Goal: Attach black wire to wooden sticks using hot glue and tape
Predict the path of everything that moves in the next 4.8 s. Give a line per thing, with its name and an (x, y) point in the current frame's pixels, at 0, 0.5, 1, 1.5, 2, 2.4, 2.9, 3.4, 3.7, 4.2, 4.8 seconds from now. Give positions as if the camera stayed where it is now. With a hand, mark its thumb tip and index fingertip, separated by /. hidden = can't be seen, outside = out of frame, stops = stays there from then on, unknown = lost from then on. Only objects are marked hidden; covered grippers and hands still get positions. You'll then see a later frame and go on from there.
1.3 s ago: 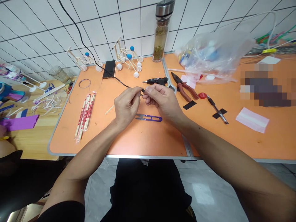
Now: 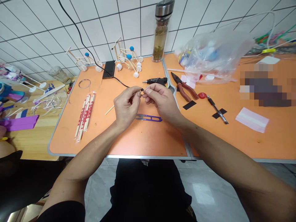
left hand: (141, 91)/(142, 92) (139, 95)/(144, 95) (139, 93)/(144, 95) (142, 92)/(143, 95) (145, 90)/(144, 95) (146, 88)/(144, 94) (147, 90)/(144, 93) (147, 86)/(141, 95) (147, 90)/(140, 95) (146, 94)/(139, 97) (144, 97)/(140, 98)
right hand: (142, 88)/(145, 94) (141, 89)/(145, 96) (140, 91)/(145, 95) (139, 89)/(145, 95) (141, 89)/(146, 95) (143, 90)/(146, 93) (143, 90)/(148, 93) (140, 91)/(146, 94) (141, 92)/(144, 93) (144, 95)/(141, 94) (146, 97)/(144, 98)

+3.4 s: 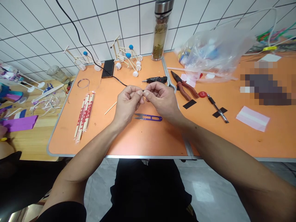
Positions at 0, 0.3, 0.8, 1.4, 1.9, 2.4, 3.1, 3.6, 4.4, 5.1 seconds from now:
left hand: (147, 86)/(141, 95) (147, 89)/(140, 94) (146, 93)/(138, 97) (144, 96)/(140, 98) (147, 94)/(142, 92) stops
right hand: (140, 91)/(146, 93) (141, 92)/(144, 92) (143, 94)/(141, 93) (146, 96)/(144, 98) (142, 91)/(146, 92) stops

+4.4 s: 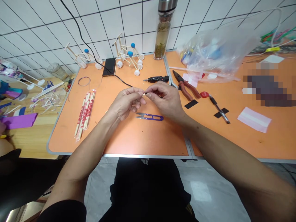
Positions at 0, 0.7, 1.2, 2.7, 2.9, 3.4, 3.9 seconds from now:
short wooden stick with black taped tip: (142, 94) (139, 93) (139, 93) (128, 88) (128, 87) (128, 88) (126, 88)
left hand: (148, 93)/(144, 94) (149, 94)/(145, 92) (147, 92)/(145, 92) (135, 87)/(132, 87) (135, 87)/(131, 87) stops
right hand: (144, 92)/(146, 95) (143, 92)/(147, 92) (145, 92)/(147, 92) (186, 64)/(184, 60) (182, 75)/(179, 72) (161, 86)/(165, 80) (164, 85)/(166, 76)

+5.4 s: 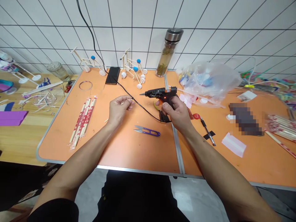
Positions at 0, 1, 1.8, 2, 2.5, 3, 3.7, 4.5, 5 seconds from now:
black hot glue gun: (162, 95) (155, 102) stops
right hand: (162, 103)/(159, 100) (155, 109)/(154, 103) (154, 110)/(153, 104) (154, 110)/(154, 104) (154, 110)/(154, 106) (154, 109)/(154, 105) (155, 109)/(155, 106) (155, 109)/(154, 104) (154, 109)/(153, 103)

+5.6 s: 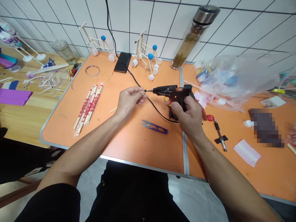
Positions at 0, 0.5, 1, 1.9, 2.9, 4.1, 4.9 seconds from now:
short wooden stick with black taped tip: (140, 93) (141, 93) (140, 93) (141, 93) (151, 101) (153, 104) (154, 105)
black hot glue gun: (174, 93) (173, 94) (172, 94) (184, 88) (180, 90) stops
left hand: (144, 92)/(144, 91) (144, 93)/(145, 92) (143, 93)/(145, 91) (146, 93)/(146, 93) (156, 102)/(154, 101) (157, 105)/(155, 105) (159, 106)/(157, 106)
right hand: (171, 102)/(168, 98) (170, 102)/(167, 97) (170, 102)/(167, 96) (179, 92)/(185, 90) (157, 106)/(157, 100) (156, 107)/(158, 104) (157, 107)/(160, 105)

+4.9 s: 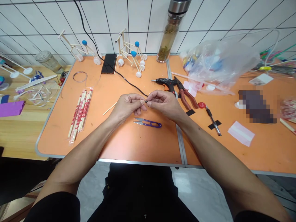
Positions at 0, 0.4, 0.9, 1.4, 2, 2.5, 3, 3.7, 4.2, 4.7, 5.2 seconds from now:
short wooden stick with black taped tip: (142, 102) (142, 101) (137, 97) (134, 95) (133, 95) (133, 95) (134, 95) (142, 100) stops
purple thread snips: (148, 123) (148, 123) (148, 123) (148, 123) (148, 123) (148, 123) (145, 124) (162, 100) stops
left hand: (147, 102)/(145, 103) (148, 102)/(146, 103) (144, 97)/(142, 99) (141, 94)/(138, 96) (140, 94)/(138, 96) (139, 94)/(138, 96) (141, 94)/(139, 96) (148, 100)/(145, 103) stops
right hand: (144, 104)/(148, 101) (145, 104)/(149, 101) (148, 103)/(151, 100) (147, 122)/(149, 120) (188, 92)/(184, 94) (162, 106)/(161, 110) (148, 123)/(149, 126) (166, 99)/(159, 103) stops

